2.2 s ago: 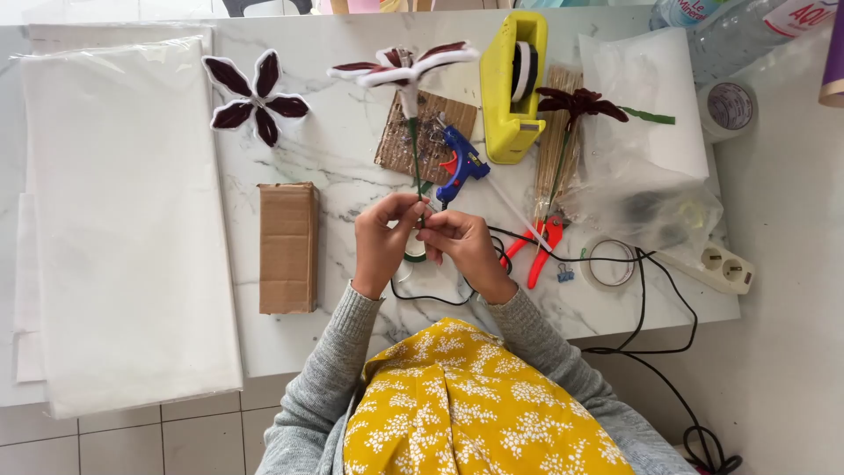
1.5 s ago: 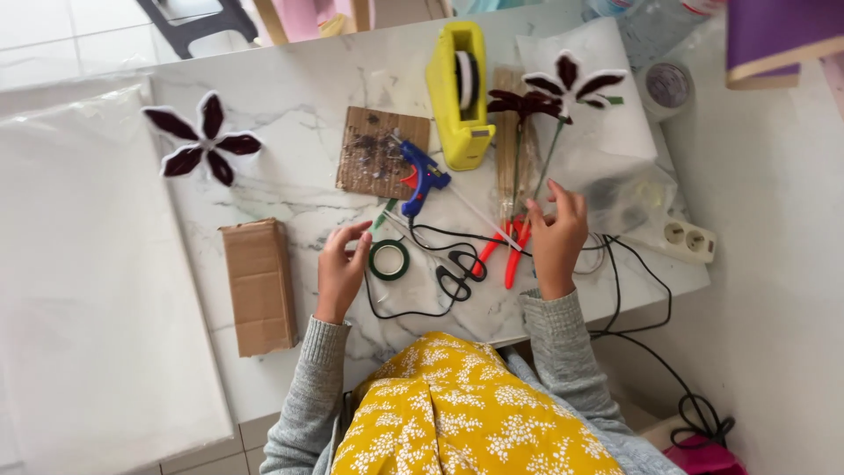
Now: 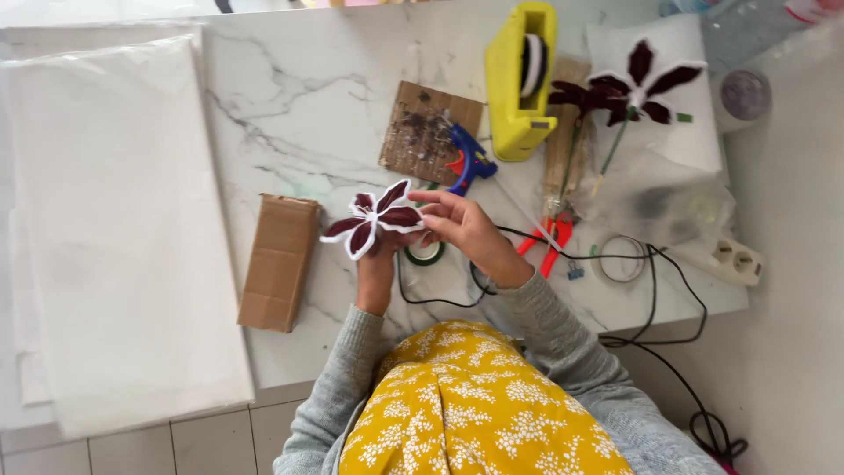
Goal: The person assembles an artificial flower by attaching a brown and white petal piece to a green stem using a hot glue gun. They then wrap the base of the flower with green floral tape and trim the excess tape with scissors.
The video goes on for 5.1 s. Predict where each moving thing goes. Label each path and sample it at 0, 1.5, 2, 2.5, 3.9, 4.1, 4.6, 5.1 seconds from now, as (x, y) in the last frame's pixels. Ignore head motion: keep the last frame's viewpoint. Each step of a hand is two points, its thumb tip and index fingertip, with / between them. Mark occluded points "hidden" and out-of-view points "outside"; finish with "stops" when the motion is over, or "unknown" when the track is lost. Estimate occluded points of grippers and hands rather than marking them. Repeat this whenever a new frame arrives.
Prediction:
maroon and white flower head: (373, 219) (404, 211) (400, 212) (368, 170) (374, 169) (407, 182) (398, 186) (398, 196)
wooden skewer: hidden (562, 195) (570, 230) (440, 279) (435, 255) (437, 260) (435, 268) (431, 269)
left hand: (398, 220)/(402, 218) (400, 231)/(409, 214) (405, 230)/(401, 221) (379, 187)/(387, 177) (385, 194)/(387, 186) (416, 206)/(415, 197) (409, 214)/(408, 208) (407, 205)/(408, 213)
right hand: (425, 219)/(412, 194) (543, 221)/(548, 222) (579, 259)/(589, 236) (445, 297)/(436, 301) (460, 301)/(447, 277) (443, 278)/(431, 255) (427, 253)/(420, 237) (424, 255)/(415, 238)

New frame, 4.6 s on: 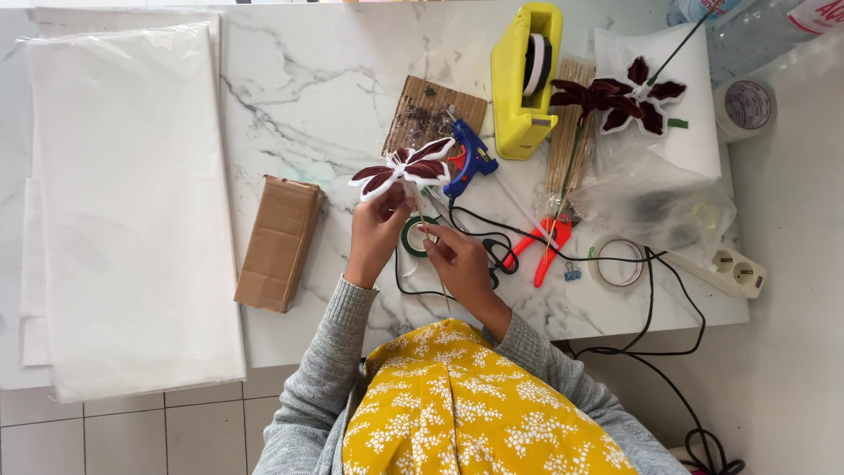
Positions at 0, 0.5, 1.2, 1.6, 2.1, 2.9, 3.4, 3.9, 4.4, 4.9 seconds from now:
maroon and white flower head: (400, 169) (398, 175) (398, 175) (408, 185) (401, 195) (408, 197) (405, 201) (405, 193) stops
wooden skewer: (433, 255) (428, 255) (423, 263) (414, 271) (415, 279) (417, 281) (416, 283) (431, 273) (432, 267) (428, 267)
left hand: (410, 201)/(409, 195) (407, 190)/(409, 198) (407, 189)/(404, 203) (418, 202)/(411, 201) (408, 220)/(408, 223) (402, 220)/(404, 230) (417, 221)/(412, 211) (413, 210)/(410, 207) (415, 205)/(407, 198) (416, 207)/(406, 199)
right hand: (426, 240)/(420, 224) (422, 240)/(414, 223) (415, 235)/(415, 217) (417, 219)/(423, 204) (417, 225)/(417, 219) (422, 230)/(416, 220) (414, 233)/(411, 222) (414, 227)/(421, 219) (419, 226)/(424, 214) (425, 213)/(425, 201)

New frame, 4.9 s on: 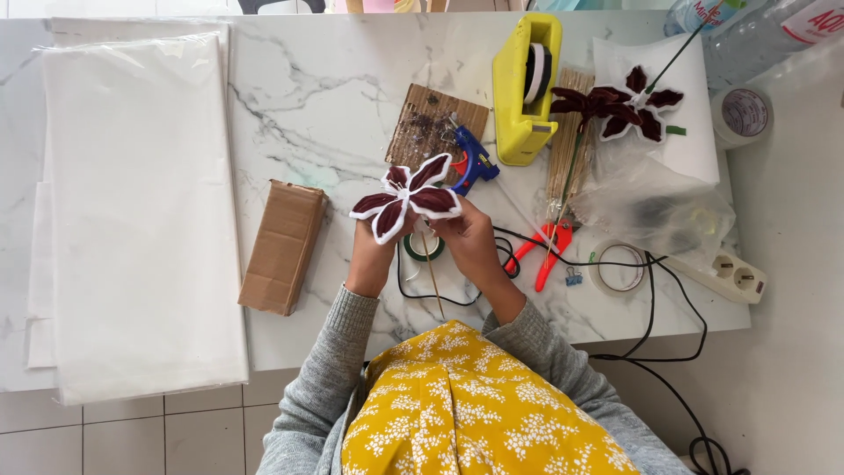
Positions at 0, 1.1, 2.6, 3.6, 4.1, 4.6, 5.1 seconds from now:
maroon and white flower head: (405, 195) (406, 183) (400, 182) (402, 173) (404, 175) (392, 170) (393, 174)
wooden skewer: (430, 269) (449, 252) (449, 253) (434, 258) (429, 259) (421, 264) (414, 266)
left hand: (418, 210)/(409, 202) (425, 200)/(414, 192) (422, 193)/(414, 188) (414, 198)/(416, 195) (408, 197)/(406, 198) (407, 201)/(402, 209) (403, 205)/(401, 212)
right hand: (428, 216)/(427, 204) (423, 213)/(423, 200) (423, 208)/(420, 208) (420, 211)/(421, 207) (418, 214)/(420, 210) (409, 226)/(409, 221) (401, 229)/(402, 228)

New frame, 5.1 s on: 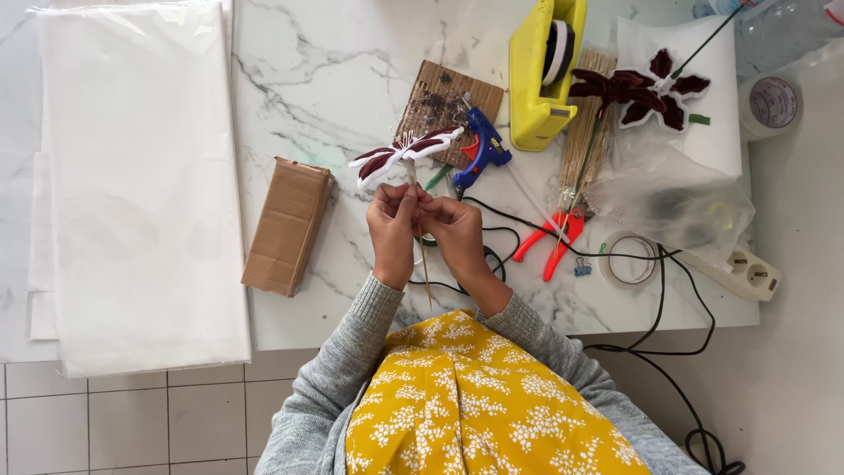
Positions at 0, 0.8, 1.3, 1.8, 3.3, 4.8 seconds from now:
maroon and white flower head: (404, 154) (413, 164) (411, 166) (375, 165) (377, 175) (401, 161)
wooden skewer: (422, 251) (404, 267) (399, 268) (381, 266) (383, 267) (403, 260)
green floral tape roll: (427, 231) (427, 231) (427, 231) (425, 227) (433, 263) (433, 263)
left hand: (413, 187)/(411, 195) (416, 201)/(410, 203) (409, 201)/(404, 204) (380, 201)/(377, 204) (383, 205)/(380, 209) (403, 197)/(400, 200)
right hand: (409, 212)/(411, 211) (428, 169)/(430, 145) (431, 169)/(431, 157) (419, 211)/(422, 197) (460, 179)/(466, 153) (439, 205)/(428, 206)

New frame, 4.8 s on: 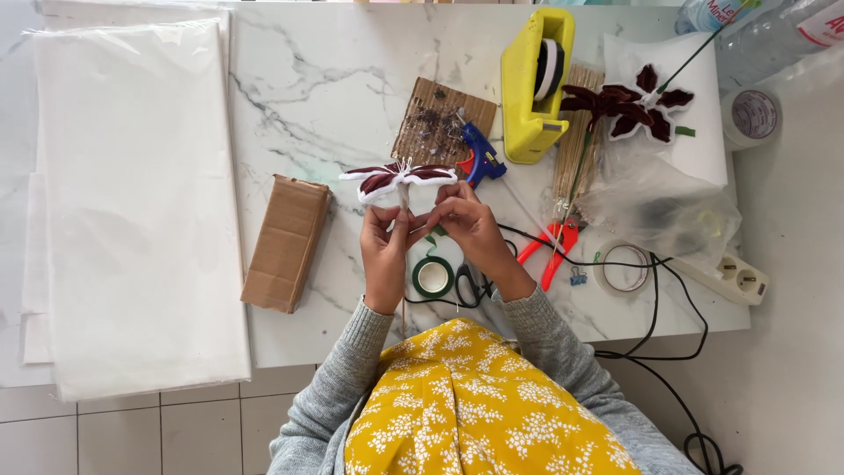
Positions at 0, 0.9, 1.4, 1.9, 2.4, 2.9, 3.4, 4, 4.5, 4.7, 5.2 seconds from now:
maroon and white flower head: (400, 177) (394, 180) (387, 173) (366, 173) stops
blue hot glue gun: (480, 154) (480, 154) (480, 154) (480, 154) (469, 164) (492, 216) (477, 239) (476, 235) (484, 237) (477, 239) (472, 238)
glue-stained cardboard square: (444, 127) (444, 127) (444, 127) (444, 127) (420, 153) (410, 161) stops
left hand: (402, 212)/(399, 215) (396, 211)/(394, 211) (390, 213)/(388, 219) (374, 207)/(373, 209) (371, 208)/(369, 208) (370, 205)/(368, 206) (375, 207)/(374, 206) stops
right hand: (438, 219)/(428, 221) (423, 222)/(412, 205) (462, 203)/(461, 198) (463, 177)/(466, 175) (459, 200)/(484, 176) (496, 228)/(484, 236) (485, 251)/(478, 269) (481, 244)/(468, 259) (489, 246)/(470, 264) (482, 249)/(474, 270) (478, 248)/(467, 263)

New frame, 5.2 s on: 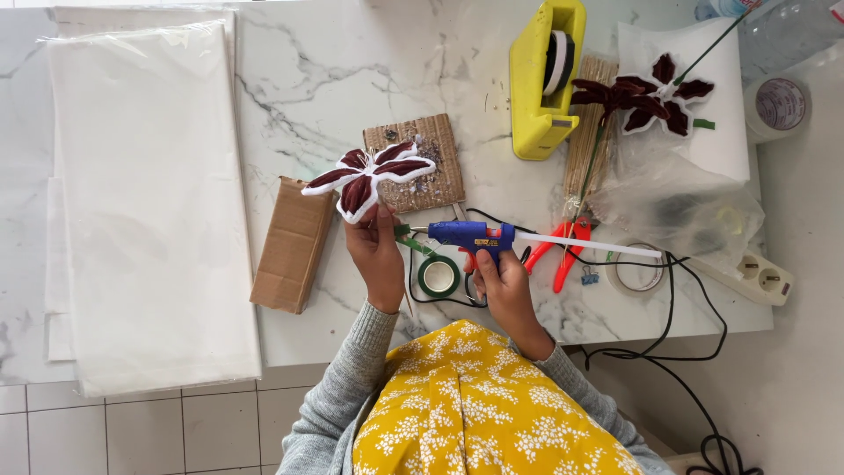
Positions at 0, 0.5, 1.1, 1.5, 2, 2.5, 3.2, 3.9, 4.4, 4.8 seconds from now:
maroon and white flower head: (368, 173) (372, 175) (402, 174) (394, 171) (401, 168) (408, 166) (371, 169) (415, 182) (428, 187) (435, 191)
wooden skewer: (402, 282) (404, 284) (410, 279) hidden hidden hidden (384, 268) (403, 293) (403, 286) hidden
blue hot glue gun: (476, 239) (482, 182) (469, 160) stops
left hand: (380, 209)/(378, 209) (382, 211)/(380, 211) (405, 209)/(401, 205) (403, 209)/(400, 201) (408, 208)/(404, 217) (407, 205)/(403, 211) (382, 208)/(379, 214) (418, 223)/(415, 219) (424, 228)/(399, 215) (425, 231)/(403, 215)
right hand: (483, 249)/(471, 263) (489, 187)/(476, 195) (479, 192)/(428, 197) (431, 276)/(433, 239) (424, 252)/(427, 233) (429, 242)/(431, 233) (446, 217)/(435, 221) (450, 224)/(448, 213) (440, 232)/(428, 224) (448, 232)/(428, 227)

